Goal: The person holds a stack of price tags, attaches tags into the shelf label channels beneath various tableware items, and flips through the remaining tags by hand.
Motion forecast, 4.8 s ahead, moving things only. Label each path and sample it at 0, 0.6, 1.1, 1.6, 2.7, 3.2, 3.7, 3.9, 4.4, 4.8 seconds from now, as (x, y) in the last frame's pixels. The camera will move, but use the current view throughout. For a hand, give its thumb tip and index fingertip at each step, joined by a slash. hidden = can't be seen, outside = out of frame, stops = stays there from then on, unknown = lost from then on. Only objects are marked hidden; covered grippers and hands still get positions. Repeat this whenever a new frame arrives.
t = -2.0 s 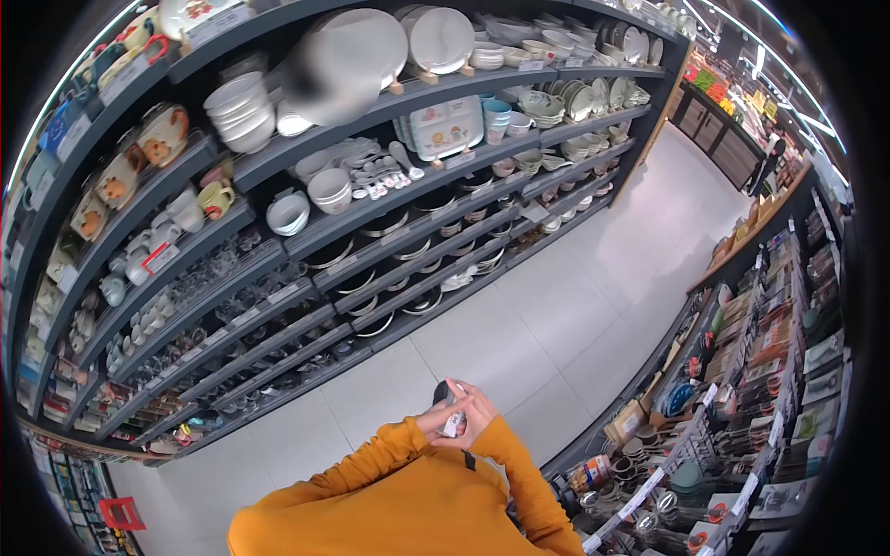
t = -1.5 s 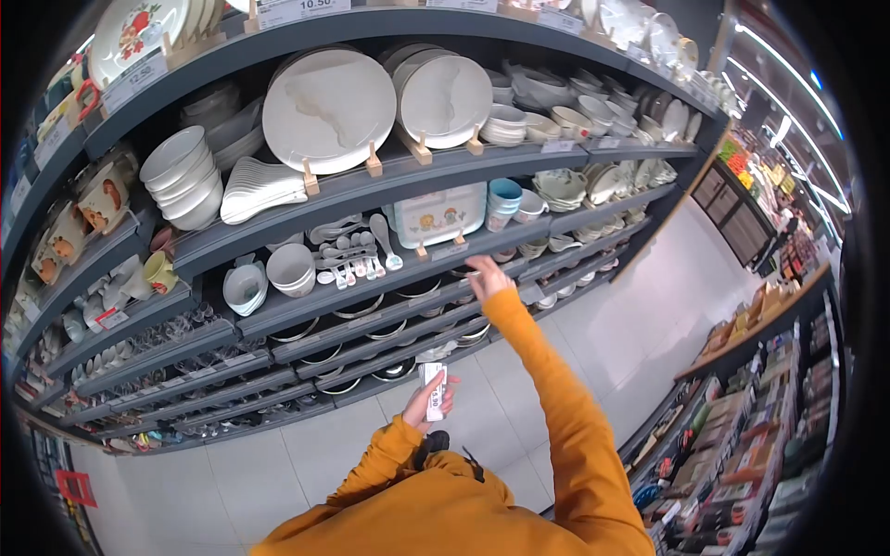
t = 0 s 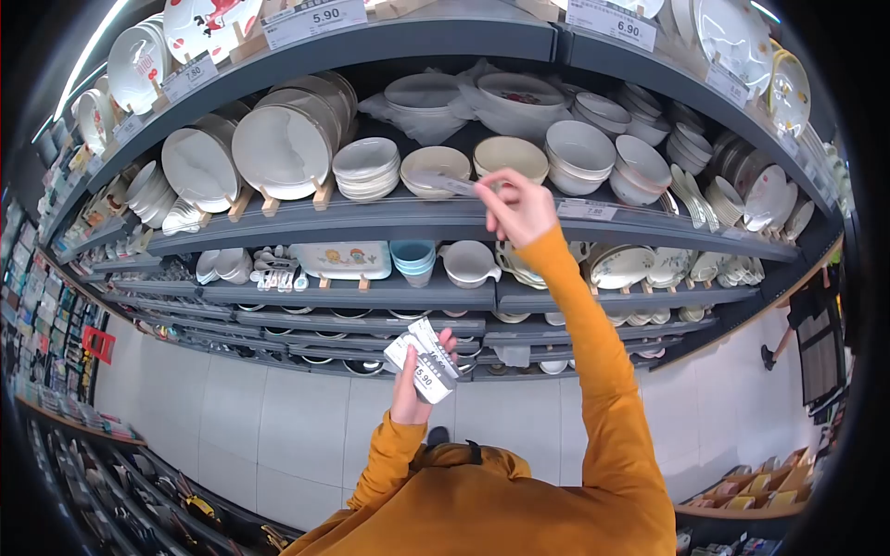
stack of white price tags: (421, 360) (433, 341) (478, 339) (605, 382) (699, 388) (709, 353) (737, 338) (741, 345) (721, 366) (676, 399)
single white price tag: (585, 210) (586, 211) (523, 320) hidden hidden hidden hidden hidden hidden hidden
left hand: (408, 347)/(431, 328) (423, 326)/(446, 317) (472, 325)/(489, 321) (613, 372)/(613, 364) (707, 376)/(703, 374) (714, 343)/(710, 343) (741, 330)/(735, 329) (744, 336)/(738, 336) (723, 355)/(718, 357) (678, 389)/(672, 386)
right hand: (481, 199)/(481, 200) (591, 216)/(598, 206) (546, 322)/(543, 326) (734, 277)/(734, 271) (708, 391)/(701, 391) (731, 327)/(732, 320) (755, 293)/(754, 289) (762, 289)/(762, 288) (726, 357)/(723, 360) (656, 311)/(652, 299)

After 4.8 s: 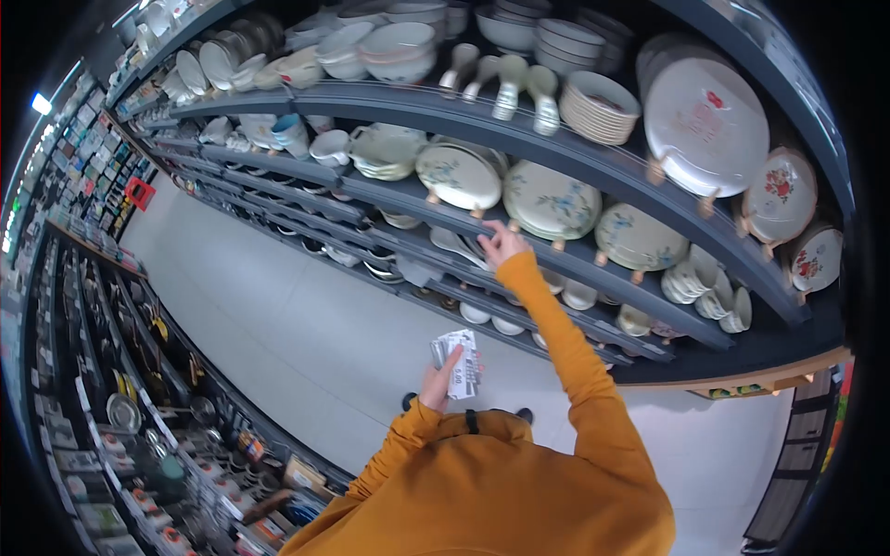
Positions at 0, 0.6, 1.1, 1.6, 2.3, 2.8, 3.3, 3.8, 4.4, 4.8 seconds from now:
stack of white price tags: (456, 363) (308, 306) (281, 248) (267, 232) (205, 268) (209, 278) (170, 255) (142, 235) (140, 215) (142, 202)
left hand: (457, 348)/(466, 345) (298, 294)/(320, 289) (277, 244)/(292, 244) (263, 228)/(277, 223) (204, 247)/(219, 246) (207, 271)/(215, 268) (171, 245)/(180, 246) (140, 237)/(144, 234) (140, 209)/(145, 210) (142, 195)/(149, 195)
right hand: (481, 240)/(487, 228) (376, 274)/(375, 272) (279, 245)/(292, 245) (273, 226)/(277, 230) (198, 266)/(216, 266) (203, 292)/(216, 281) (164, 254)/(170, 257) (141, 240)/(146, 240) (133, 215)/(138, 211) (136, 204)/(141, 198)

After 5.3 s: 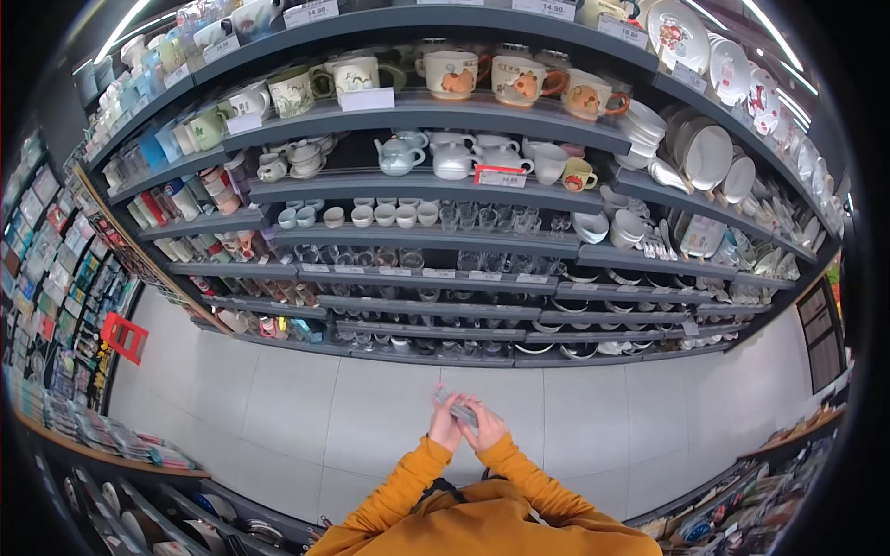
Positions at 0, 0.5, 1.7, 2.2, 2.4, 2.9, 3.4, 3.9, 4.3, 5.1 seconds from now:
stack of white price tags: (458, 409) (474, 401) (579, 392) (580, 398) (585, 392) (572, 391) (572, 397) (571, 398) (582, 397) (571, 400)
left hand: (452, 393)/(450, 386) (457, 404)/(445, 388) (519, 378)/(517, 360) (557, 375)/(558, 368) (571, 376)/(568, 369) (563, 375)/(544, 359) (555, 377)/(536, 363) (522, 387)/(524, 369) (561, 382)/(562, 369) (537, 383)/(519, 365)
right hand: (460, 423)/(470, 404) (478, 406)/(478, 402) (614, 408)/(612, 391) (585, 411)/(592, 386) (593, 408)/(599, 382) (589, 407)/(595, 382) (592, 408)/(594, 383) (600, 413)/(598, 394) (586, 413)/(590, 390) (600, 418)/(596, 399)

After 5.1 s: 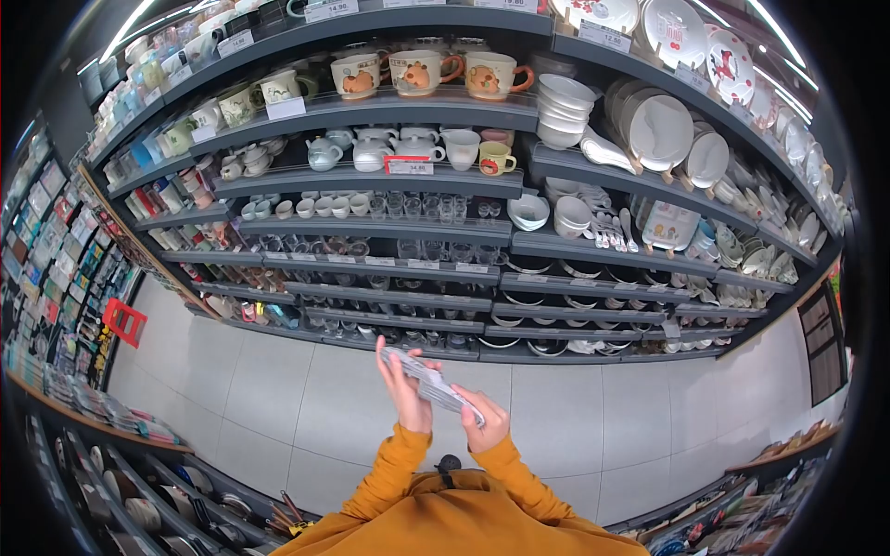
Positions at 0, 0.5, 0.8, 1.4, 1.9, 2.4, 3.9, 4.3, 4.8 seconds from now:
stack of white price tags: (431, 382) (437, 385) (447, 381) (443, 386) (435, 389) (463, 409) (453, 355) (466, 359) (457, 367)
left hand: (391, 358)/(385, 341) (413, 362)/(418, 353) (438, 369)/(433, 351) (425, 369)/(416, 357) (374, 366)/(383, 353) (460, 371)/(472, 366) (454, 350)/(473, 337) (494, 361)/(485, 328) (480, 370)/(476, 341)
right hand: (463, 407)/(460, 386) (444, 401)/(452, 379) (456, 398)/(470, 372) (454, 400)/(468, 370) (468, 418)/(471, 397) (449, 438)/(474, 375) (478, 401)/(504, 348) (500, 374)/(522, 337) (493, 380)/(513, 347)

